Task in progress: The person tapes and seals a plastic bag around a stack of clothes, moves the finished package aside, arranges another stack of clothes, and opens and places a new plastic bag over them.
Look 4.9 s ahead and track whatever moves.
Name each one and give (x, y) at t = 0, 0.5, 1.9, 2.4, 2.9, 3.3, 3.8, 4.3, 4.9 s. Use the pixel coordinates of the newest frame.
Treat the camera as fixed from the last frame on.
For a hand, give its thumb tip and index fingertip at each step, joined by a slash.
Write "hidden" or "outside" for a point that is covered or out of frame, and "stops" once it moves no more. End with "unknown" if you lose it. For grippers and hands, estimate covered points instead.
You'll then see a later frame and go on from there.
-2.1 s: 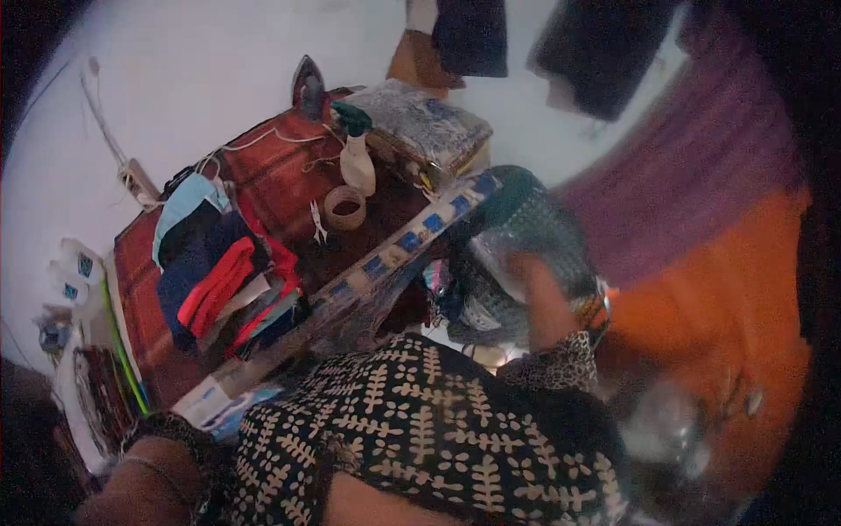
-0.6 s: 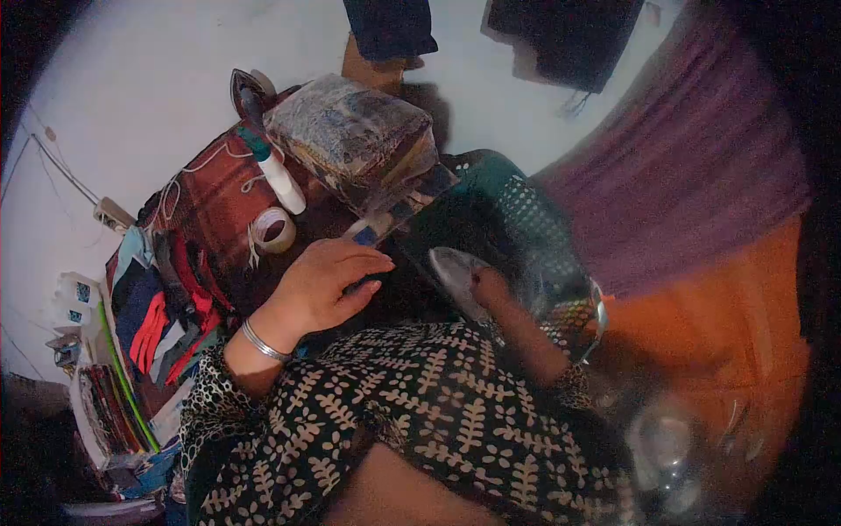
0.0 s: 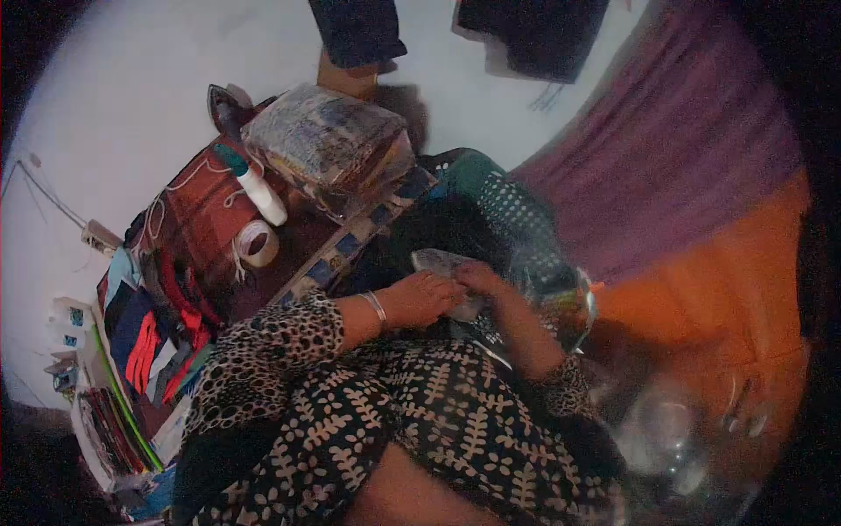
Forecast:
clear plastic bag: hidden hidden (455, 266) (456, 258) (450, 251) (558, 285) (645, 362) (561, 222) (406, 258)
folded pack of plastic bags: (447, 279) (441, 277) (426, 258) (421, 256) (425, 265) (426, 276) (427, 280) hidden hidden
left hand: (435, 313)/(457, 297) (433, 299)/(440, 285) (429, 286)/(439, 275) (441, 306)/(454, 289) (440, 324)/(463, 295) (448, 313)/(458, 290) (430, 322)/(443, 299) (509, 252)/(508, 183) (378, 224)/(365, 243)
right hand: (452, 273)/(454, 276) (446, 287)/(452, 287) (479, 256)/(479, 260) (483, 261)/(480, 265) (488, 261)/(487, 265) (717, 323)/(719, 279) unknown

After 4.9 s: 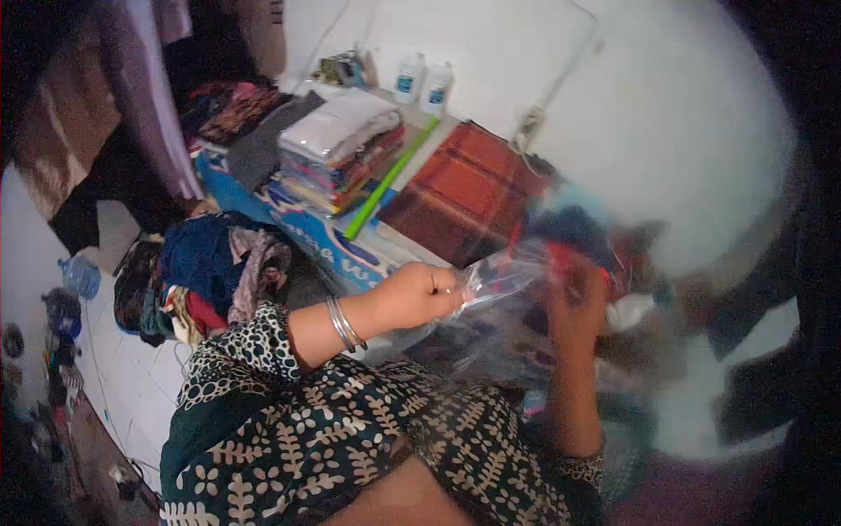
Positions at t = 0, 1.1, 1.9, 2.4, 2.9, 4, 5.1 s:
clear plastic bag: (493, 305) (489, 217) (414, 75) (381, 148) (405, 109) (451, 129) (314, 275)
white spray bottle with green nozzle: (628, 310) hidden hidden hidden hidden hidden (654, 310)
left hand: (482, 257)/(459, 269) (519, 60)/(541, 53) outside (286, 12)/outside outside outside (297, 163)/(338, 112)
right hand: (551, 222)/(560, 220) (657, 169)/(655, 140) (630, 50)/(605, 36) (604, 102)/(591, 100) (637, 88)/(626, 92) (658, 95)/(649, 98) (676, 309)/(691, 322)

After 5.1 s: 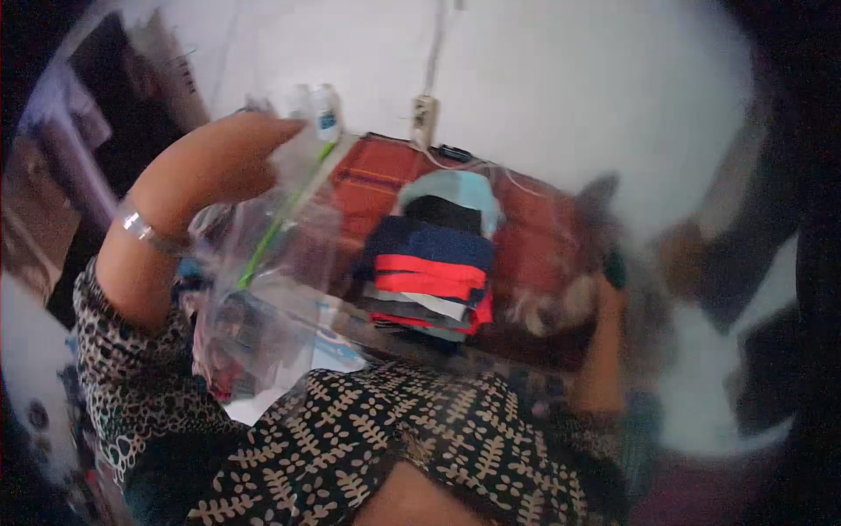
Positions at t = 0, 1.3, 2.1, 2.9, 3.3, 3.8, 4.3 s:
clear plastic bag: (269, 283) (389, 309) (405, 317) (303, 291) (345, 240) (416, 297) (509, 185)
white spray bottle with green nozzle: (586, 292) (380, 315) (457, 338) (631, 361) (592, 344) (600, 368) (611, 402)
left hand: (262, 163)/(300, 123) (467, 339)/(480, 273) (366, 283)/(382, 244) (273, 183)/(307, 149) (314, 115)/(367, 59) (462, 200)/(549, 153) (429, 176)/(436, 152)
right hand: (606, 278)/(623, 285) (402, 325)/(401, 297) (471, 343)/(452, 325) (648, 334)/(666, 338) (601, 338)/(615, 339) (510, 251)/(557, 185) (586, 186)/(590, 176)

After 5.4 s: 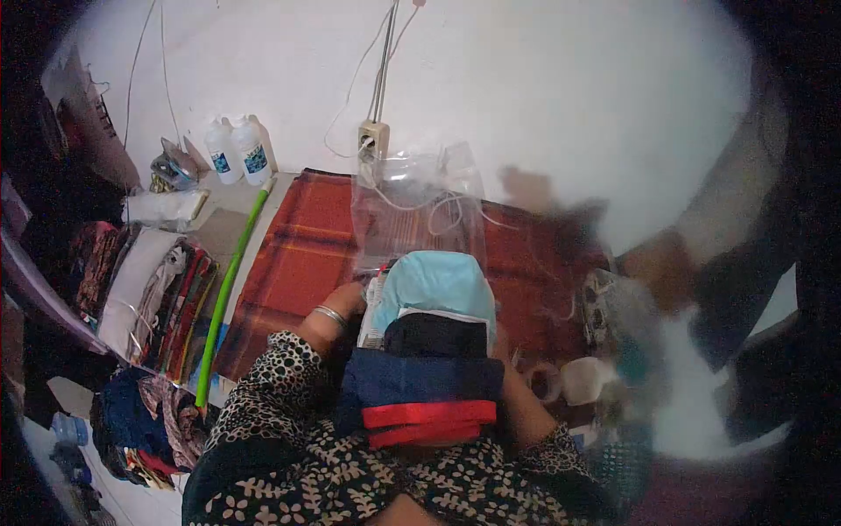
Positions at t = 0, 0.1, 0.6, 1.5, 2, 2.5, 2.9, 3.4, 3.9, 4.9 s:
clear plastic bag: (418, 210) (422, 211) (418, 213) (412, 212) (413, 209) (411, 215) (415, 215) (421, 221) (418, 223) (415, 229)
left hand: (371, 302)/(368, 297) (379, 301)/(379, 295) (387, 301)/(390, 294) (392, 295)/(398, 280) (389, 278)/(397, 280) (381, 298)/(386, 295) (376, 306)/(377, 307) (372, 317)/(366, 313) (364, 292)/(355, 285) (368, 294)/(368, 302)
right hand: (471, 323)/(473, 318) (470, 320)/(472, 316) (475, 296)/(476, 291) (466, 279)/(467, 275) (467, 281)/(467, 276) (469, 287)/(469, 282) (475, 296)/(473, 290) (485, 328)/(479, 322) (488, 320)/(489, 314) (483, 327)/(484, 308)

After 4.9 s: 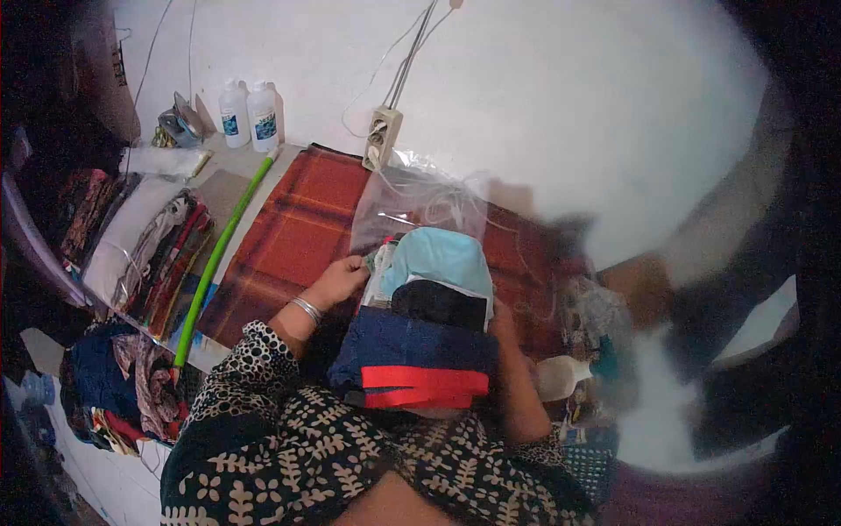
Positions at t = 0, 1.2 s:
left hand: (368, 266)/(366, 274) (388, 246)/(385, 245)
right hand: (473, 312)/(476, 294) (401, 272)/(417, 251)

